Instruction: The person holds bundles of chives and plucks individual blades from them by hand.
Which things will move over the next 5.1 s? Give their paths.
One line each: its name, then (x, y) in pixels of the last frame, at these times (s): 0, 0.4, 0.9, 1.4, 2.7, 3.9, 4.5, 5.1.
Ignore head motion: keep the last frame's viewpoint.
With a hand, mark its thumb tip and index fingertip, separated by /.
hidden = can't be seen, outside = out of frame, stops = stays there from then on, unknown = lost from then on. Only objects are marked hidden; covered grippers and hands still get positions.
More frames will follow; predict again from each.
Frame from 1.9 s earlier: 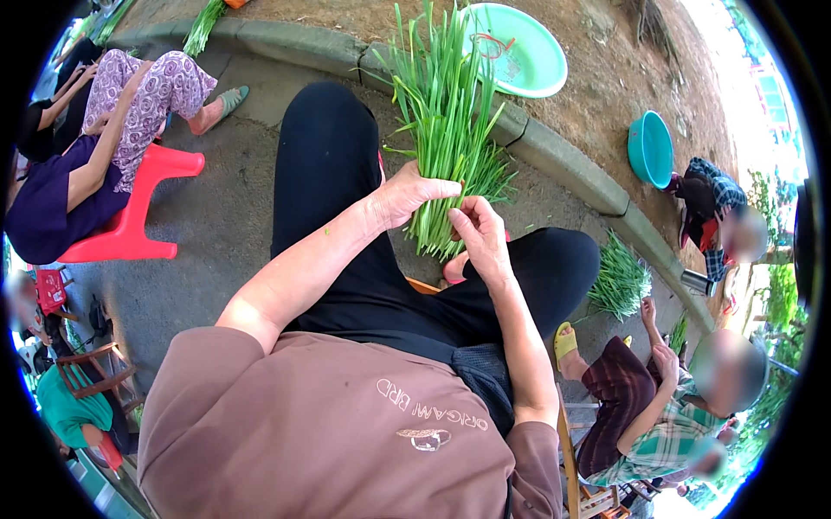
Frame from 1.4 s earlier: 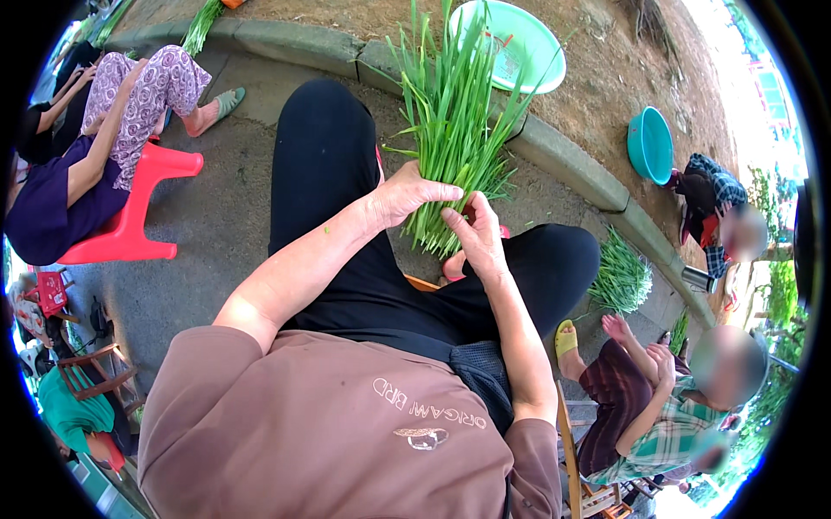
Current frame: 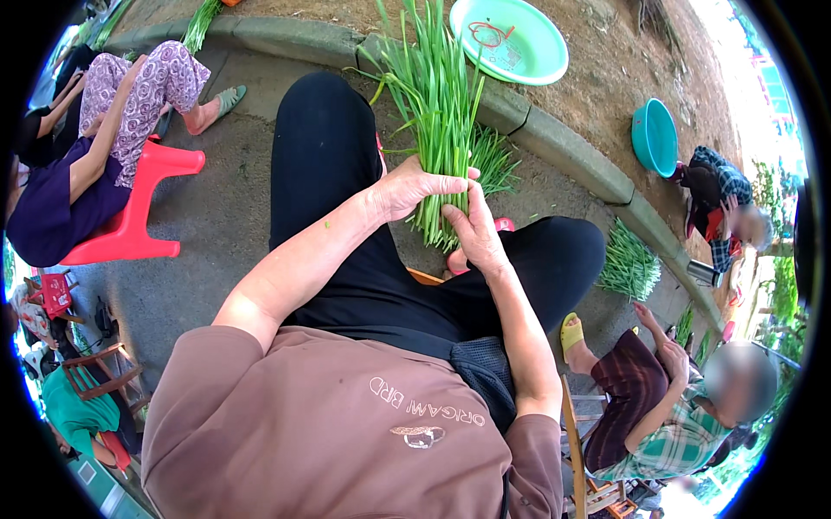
bundle of green chives: (444, 127) (444, 126) (457, 140) (460, 126) (457, 129) (478, 145) (483, 138) (488, 148)
left hand: (466, 182)/(471, 159) (461, 187)/(465, 164) (469, 184)/(482, 175) (470, 199)/(480, 166) (458, 182)/(463, 168) (464, 210)/(477, 176) (471, 207)/(483, 170) (463, 215)/(477, 173)
right hand: (447, 207)/(453, 178) (430, 215)/(440, 187) (437, 223)/(430, 210) (436, 219)/(444, 180) (450, 203)/(448, 207) (512, 174)/(518, 170) (525, 173)/(528, 172) (534, 135)/(537, 115)

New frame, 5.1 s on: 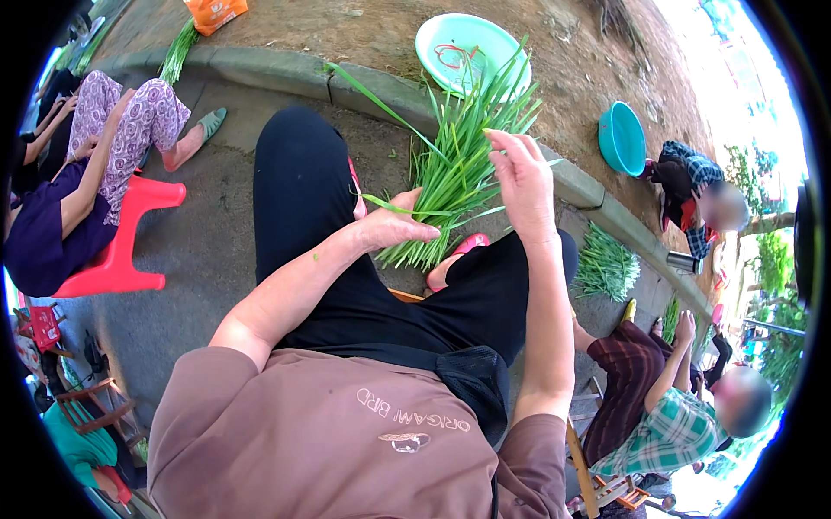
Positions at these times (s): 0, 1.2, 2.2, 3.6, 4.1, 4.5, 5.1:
bundle of green chives: (457, 169) (455, 160) (458, 173) (418, 135) (436, 145) (445, 147) (445, 148)
left hand: (438, 233)/(449, 193) (444, 223)/(453, 193) (441, 234)/(451, 199) (428, 201)/(440, 179) (437, 216)/(447, 195) stops
right hand: (499, 154)/(500, 135) (508, 153)/(500, 158) (500, 150)/(493, 131) (500, 222)/(502, 223) (505, 179)/(509, 166) (529, 144)/(525, 142) (549, 158)/(542, 153)

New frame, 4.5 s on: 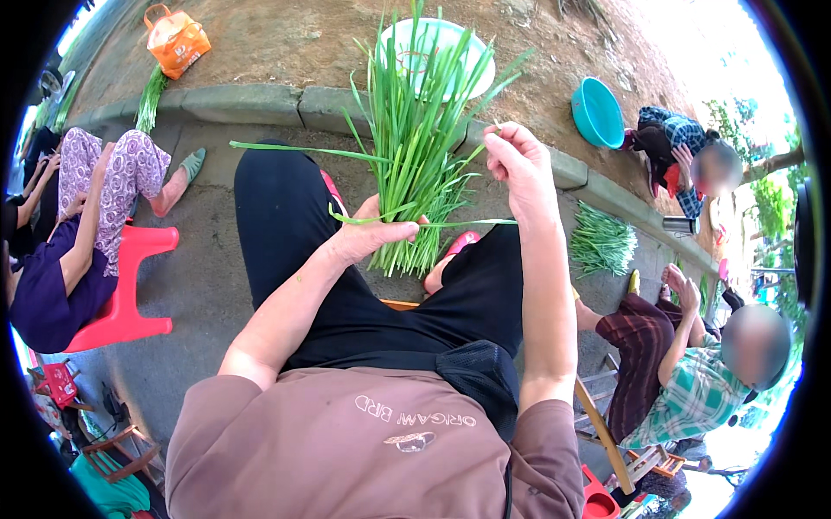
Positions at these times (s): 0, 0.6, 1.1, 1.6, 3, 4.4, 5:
bundle of green chives: (410, 156) (411, 156) (413, 160) (413, 159) (410, 163) (413, 158) (433, 170)
left hand: (417, 227)/(423, 203) (416, 227)/(422, 205) (417, 229)/(423, 209) (418, 228)/(425, 209) (416, 226)/(420, 202) (412, 236)/(416, 210) (408, 258)/(417, 229)
right hand: (490, 137)/(486, 136) (514, 147)/(507, 143) (513, 161)/(513, 143) (493, 171)/(492, 168) (526, 154)/(519, 156) (492, 155)/(485, 167) (547, 117)/(550, 99)

